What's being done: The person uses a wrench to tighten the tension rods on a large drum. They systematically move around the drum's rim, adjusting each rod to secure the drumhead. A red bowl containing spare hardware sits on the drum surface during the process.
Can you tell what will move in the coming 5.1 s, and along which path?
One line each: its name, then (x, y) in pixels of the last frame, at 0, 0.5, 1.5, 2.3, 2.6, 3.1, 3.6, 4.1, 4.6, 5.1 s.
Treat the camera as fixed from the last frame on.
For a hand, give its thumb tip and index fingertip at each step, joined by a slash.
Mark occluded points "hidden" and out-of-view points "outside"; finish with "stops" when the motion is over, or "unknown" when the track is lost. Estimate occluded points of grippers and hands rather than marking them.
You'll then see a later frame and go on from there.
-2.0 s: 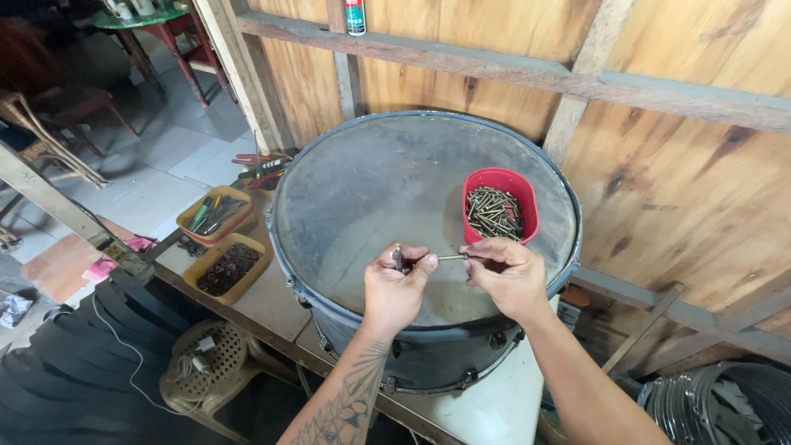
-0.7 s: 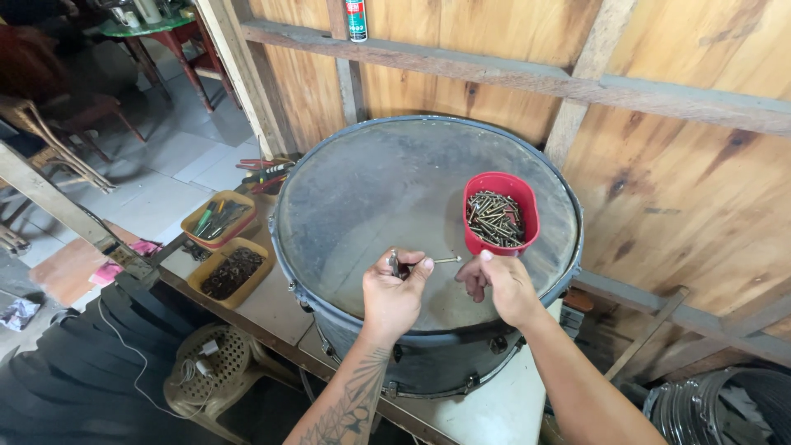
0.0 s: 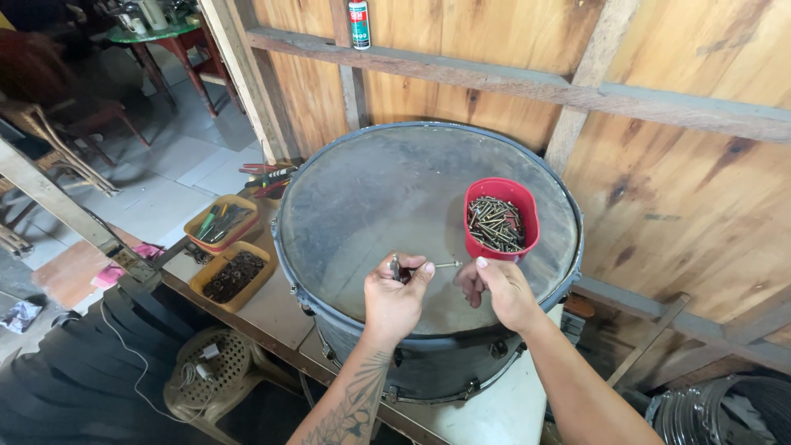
small metal wrench: (397, 267) (396, 268) (392, 263) (279, 311) (287, 347) (333, 355) (361, 378) (349, 381) (358, 352) (357, 346)
metal tension bolt: hidden hidden hidden hidden hidden (317, 364) (317, 364) (317, 364) (350, 372) (352, 362)
left hand: (429, 263)/(423, 263) (429, 264)/(423, 263) (401, 252)/(418, 253) (293, 309)/(301, 313) (304, 346)/(306, 358) (340, 354)/(335, 367) (367, 377)/(368, 359) (344, 392)/(350, 379) (348, 355)/(356, 343) (348, 346)/(352, 346)
right hand: (477, 260)/(460, 271) (472, 262)/(455, 289) (502, 241)/(510, 230) (451, 391)/(474, 345) (447, 420)/(475, 375) (493, 369)/(503, 323) (482, 389)/(485, 380) (420, 335)/(385, 370) (427, 326)/(385, 366) (421, 329)/(383, 369)

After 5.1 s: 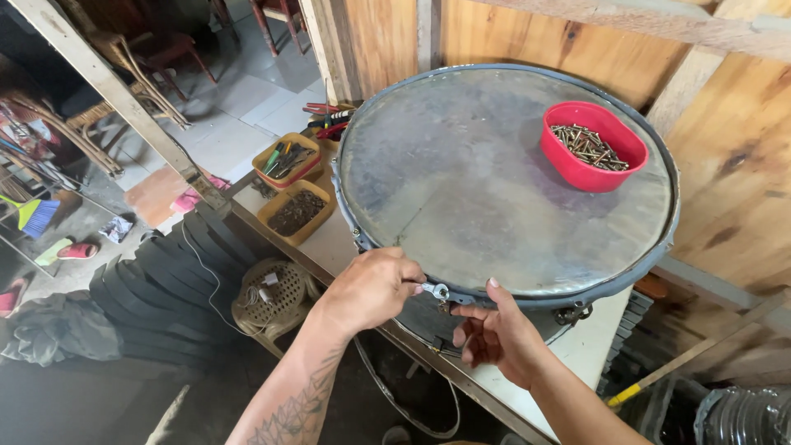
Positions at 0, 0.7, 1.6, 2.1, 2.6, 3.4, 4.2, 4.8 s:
small metal wrench: (426, 288) (431, 302) (450, 307) (429, 296) (483, 357) (413, 363) (432, 294) (432, 353)
left hand: (418, 287)/(421, 288) (423, 314)/(422, 300) (439, 319)/(442, 306) (417, 295)/(420, 302) (491, 335)/(491, 356) (443, 307)/(438, 333) (424, 293)/(419, 307) (444, 308)/(442, 330)
right hand: (492, 281)/(446, 315) (489, 285)/(449, 314) (490, 286)/(451, 312) (491, 286)/(447, 309) (489, 286)/(464, 323) (491, 286)/(448, 311) stops

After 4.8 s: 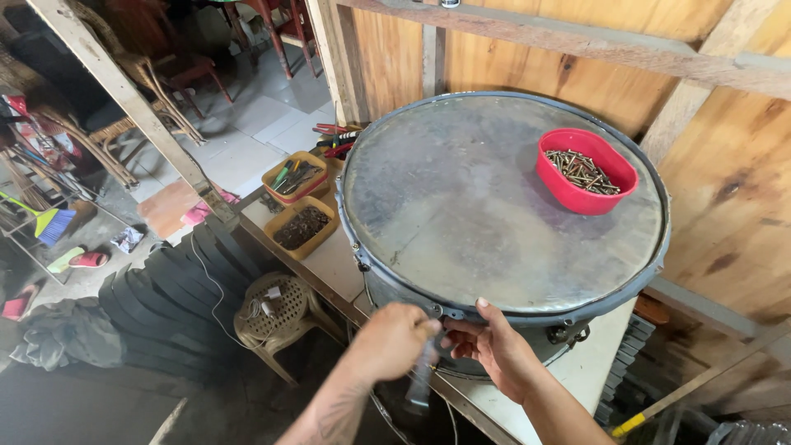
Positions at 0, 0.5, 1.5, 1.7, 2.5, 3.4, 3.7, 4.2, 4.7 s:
small metal wrench: (425, 365) (412, 323) (426, 329) (420, 327) stops
left hand: (438, 321)/(435, 343) (428, 324)/(425, 325) (436, 319)/(434, 315) (436, 319)/(435, 328) stops

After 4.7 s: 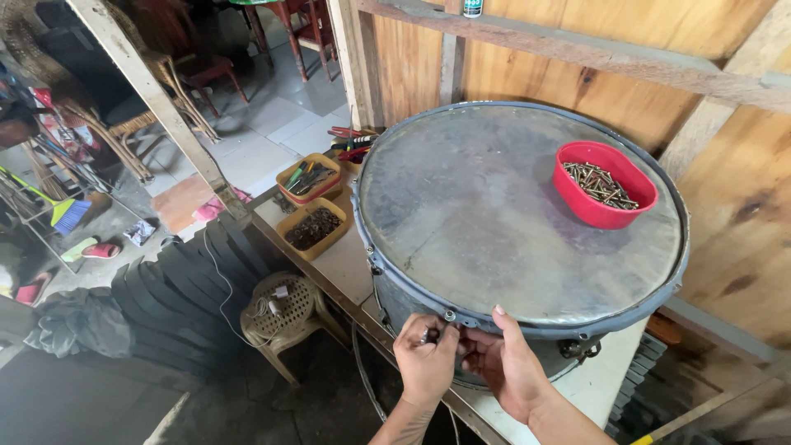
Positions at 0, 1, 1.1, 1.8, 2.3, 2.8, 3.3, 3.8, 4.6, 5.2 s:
right hand: (496, 308)/(453, 332) (495, 308)/(452, 330) (495, 309)/(453, 330) (496, 309)/(451, 329) (485, 336)/(463, 340) (459, 344)/(459, 363) (463, 348)/(454, 339) (476, 342)/(456, 331) (481, 336)/(464, 336) (480, 337)/(468, 340)

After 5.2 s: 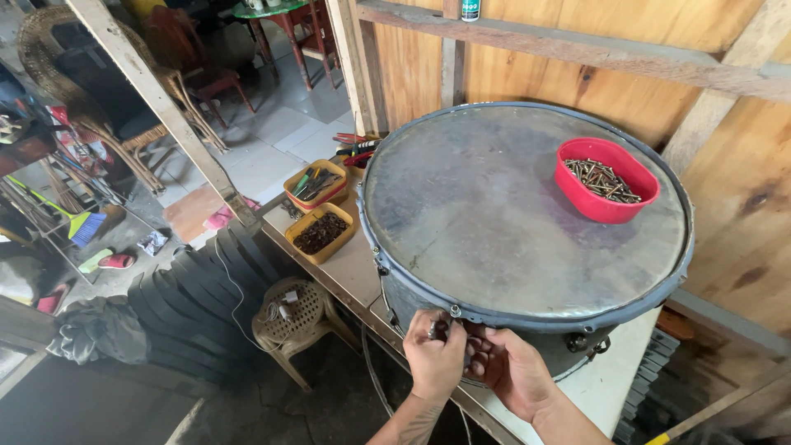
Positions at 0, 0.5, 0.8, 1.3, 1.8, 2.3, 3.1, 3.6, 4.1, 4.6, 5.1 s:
left hand: (452, 324)/(453, 329) (455, 324)/(452, 336) (455, 325)/(454, 335) (454, 326)/(452, 329) (456, 326)/(455, 330) (457, 325)/(453, 332) (458, 322)/(453, 332) (308, 403)/(311, 417) (351, 424)/(357, 412) (448, 324)/(442, 314) (457, 319)/(451, 320)
right hand: (487, 333)/(475, 336) (485, 334)/(470, 334) (485, 335)/(473, 337) (484, 333)/(474, 337) (486, 334)/(473, 334) (485, 335)/(471, 339) (469, 335)/(474, 347) (468, 324)/(460, 330) (466, 325)/(463, 336) stops

